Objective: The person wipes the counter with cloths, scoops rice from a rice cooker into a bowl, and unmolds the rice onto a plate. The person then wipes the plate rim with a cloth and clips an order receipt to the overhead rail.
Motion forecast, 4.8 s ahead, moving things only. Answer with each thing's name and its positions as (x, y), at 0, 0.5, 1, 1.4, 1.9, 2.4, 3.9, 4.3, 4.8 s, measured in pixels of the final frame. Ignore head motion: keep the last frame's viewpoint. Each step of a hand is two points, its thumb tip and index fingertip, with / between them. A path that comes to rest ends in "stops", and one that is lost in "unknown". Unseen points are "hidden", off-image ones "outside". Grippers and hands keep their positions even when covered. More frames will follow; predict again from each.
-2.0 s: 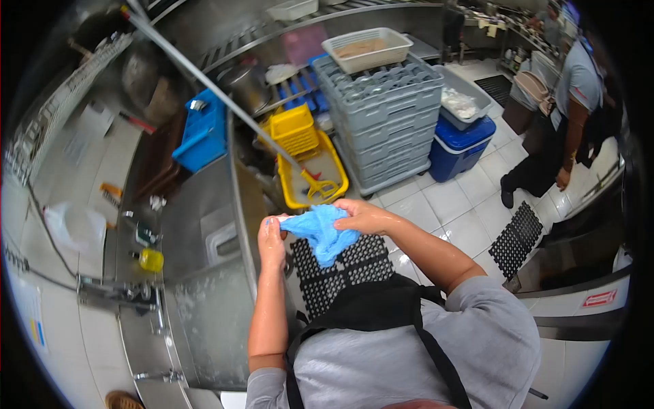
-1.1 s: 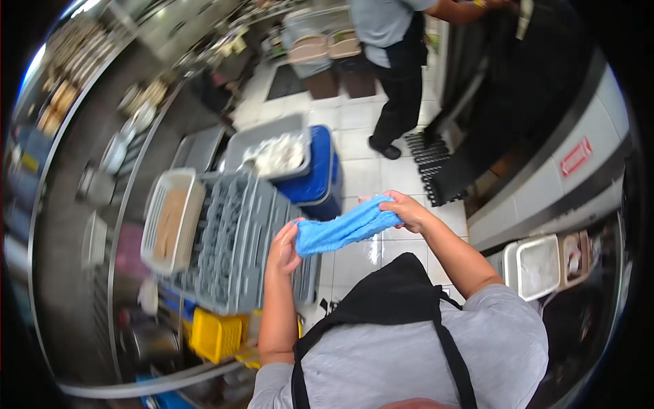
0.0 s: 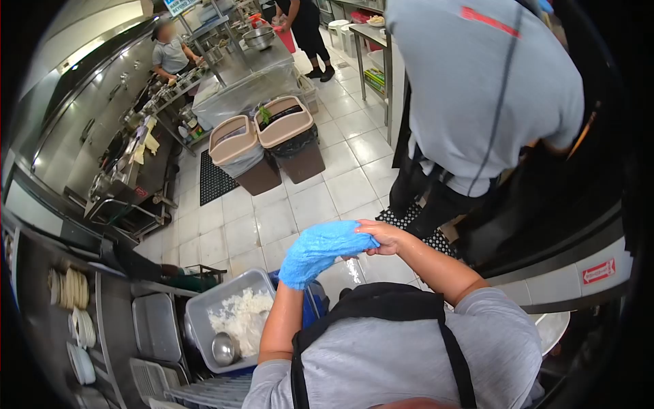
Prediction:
blue cloth: (319, 247) (286, 143) (273, 93) (303, 58) (331, 32) (326, 9) (323, 2) outside outside
peach-pink cloth: (358, 254) hidden hidden hidden (349, 40) (340, 22) (364, 12) (372, 2) (390, 0)
left hand: (347, 247)/(354, 238) (298, 130)/(302, 123) (281, 84)/(284, 80) (312, 56)/(317, 45) (334, 30)/(336, 29) (333, 10)/(335, 8) (328, 4)/(328, 3) outside outside
right hand: (354, 230)/(348, 228) (304, 126)/(305, 125) (284, 87)/(285, 88) (321, 53)/(323, 54) (337, 26)/(337, 27) (337, 12)/(336, 16) (362, 7)/(362, 7) outside outside

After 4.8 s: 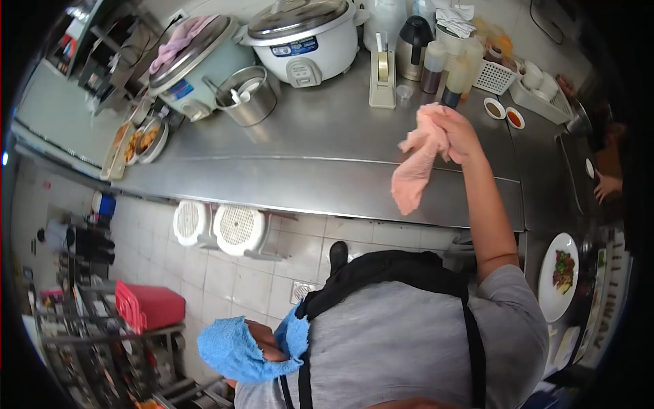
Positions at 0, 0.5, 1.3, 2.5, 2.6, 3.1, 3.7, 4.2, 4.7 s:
blue cloth: (245, 348) (179, 200) (206, 57) (212, 63) (213, 64) (221, 65) (275, 94) (273, 86) (273, 86)
peach-pink cloth: (419, 155) (371, 106) (372, 125) (372, 125) (372, 125) (372, 125) (370, 140) (369, 114) (361, 144)
left hand: (277, 288)/(273, 276) (221, 201)/(217, 196) (216, 36)/(212, 40) (225, 62)/(220, 64) (228, 61)/(222, 63) (236, 61)/(237, 60) (314, 125)/(322, 127) (354, 99)/(361, 70) (384, 146)/(378, 139)
right hand: (433, 115)/(424, 108) (388, 64)/(384, 59) (153, 218)/(164, 216) (161, 234)/(157, 232) (155, 233)/(153, 227) (169, 155)/(180, 150) (376, 133)/(374, 128) (361, 85)/(366, 83) (387, 99)/(396, 98)

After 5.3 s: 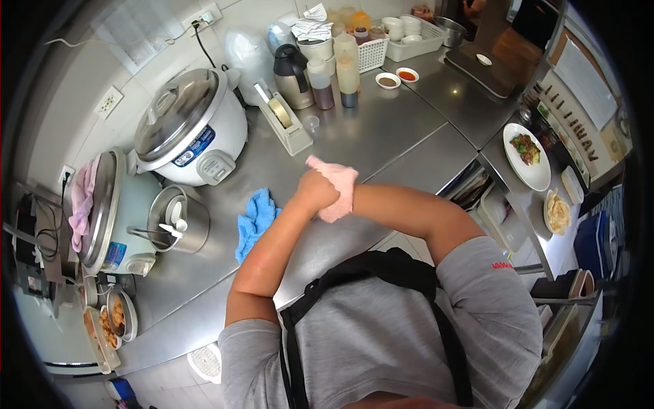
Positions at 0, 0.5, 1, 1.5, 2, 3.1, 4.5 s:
blue cloth: (255, 222) (255, 222) (255, 222) (255, 222) (252, 216) (281, 249) (138, 326)
peach-pink cloth: (335, 187) (321, 180) (295, 178) (287, 250) (332, 170) (364, 195) (167, 229)
steel rice cooker lid: (175, 112) (175, 112) (175, 112) (175, 112) (175, 112) (175, 112) (164, 120)
left hand: (345, 193)/(340, 184) (331, 154)/(324, 156) (262, 102)/(258, 103) (302, 181)/(300, 177) (264, 220)/(250, 208) (327, 250)/(309, 231) (153, 317)/(143, 322)
right hand: (335, 228)/(326, 235) (314, 152)/(298, 164) (274, 185)/(269, 175) (294, 262)/(274, 251) (321, 187)/(324, 158) (370, 218)/(357, 207) (146, 117)/(159, 101)

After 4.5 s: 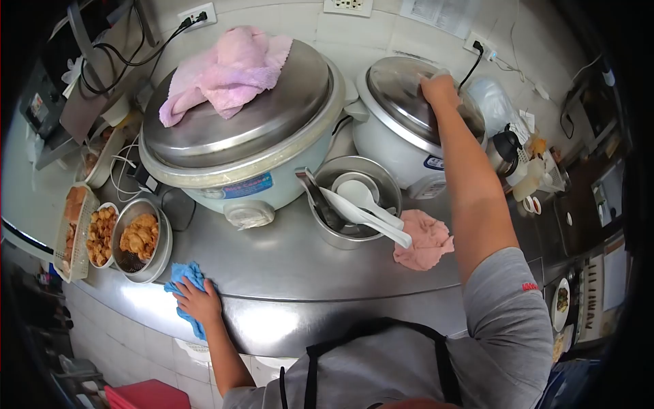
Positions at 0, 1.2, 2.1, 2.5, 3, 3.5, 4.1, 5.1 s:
blue cloth: (189, 294) (288, 284) (404, 249) stops
steel rice cooker lid: (421, 97) (284, 73) (291, 67) stops
white rice paddle: (366, 201) (366, 201) (373, 180) (389, 165) (403, 169) (398, 178) (397, 168) (473, 93)
small metal bowl: (355, 188) (355, 188) (355, 196) (364, 193) (377, 169) (356, 167) (367, 169) (410, 78)
left hand: (205, 282)/(182, 279) (316, 301)/(302, 271) (340, 180)/(336, 180) (345, 176)/(342, 175) (363, 180)/(362, 152) (346, 179)/(336, 152) (349, 184)/(346, 155) (399, 75)/(391, 75)
right hand: (423, 79)/(439, 80) (345, 115)/(341, 80) (394, 195)/(389, 185) (418, 199)/(413, 179) (416, 214)/(420, 185) (422, 217)/(420, 191) (426, 207)/(418, 182) (477, 95)/(473, 89)

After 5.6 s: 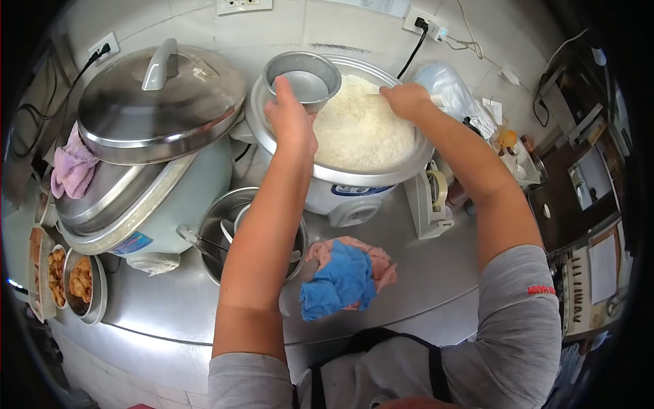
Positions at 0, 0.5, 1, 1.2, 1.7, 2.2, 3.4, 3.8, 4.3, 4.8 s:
white rice paddle: (374, 100) (376, 136) (366, 157) (361, 157) (383, 128) (362, 80) (425, 120) (363, 167) (386, 130) (332, 86)
small metal bowl: (302, 81) (296, 81) (290, 81) (291, 80) (299, 83) (323, 104) (327, 100) (326, 102) (322, 102) (321, 104)
left hand: (278, 78)/(281, 92) (267, 76)/(273, 92) (269, 74)/(265, 97) (270, 73)/(265, 97) (280, 79)/(269, 92) (303, 82)/(313, 99) (307, 83)/(314, 88) stops
right hand: (396, 98)/(391, 96) (393, 130)/(387, 125) (389, 154)/(379, 147) (386, 162)/(368, 156) (400, 134)/(383, 130) (377, 107)/(375, 82) (383, 125)/(383, 124) (387, 163)/(377, 159) (402, 134)/(388, 128) (352, 126)/(340, 88)

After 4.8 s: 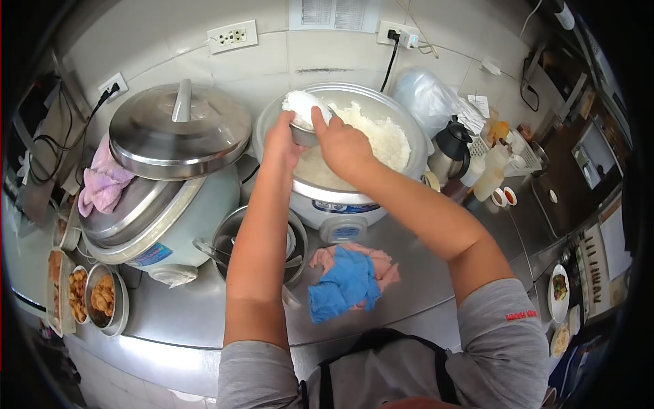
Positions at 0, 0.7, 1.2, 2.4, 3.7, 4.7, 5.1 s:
white rice paddle: (312, 108) (317, 119) (329, 104) (354, 101) (328, 116) (350, 103) (364, 129)
small metal bowl: (307, 125) (310, 127) (315, 122) (323, 127) (319, 133) (309, 115) (310, 113)
left hand: (293, 112)/(302, 112) (292, 113)/(302, 114) (295, 113)/(305, 112) (307, 113)/(313, 119) (309, 118)/(295, 117) (295, 117)/(303, 109) (296, 117)/(300, 107)
right hand: (333, 141)/(319, 110) (336, 123)/(328, 120) (349, 112)/(338, 110) (366, 108)/(357, 106) (346, 126)/(333, 122) (344, 108)/(352, 113) (371, 141)/(378, 135)

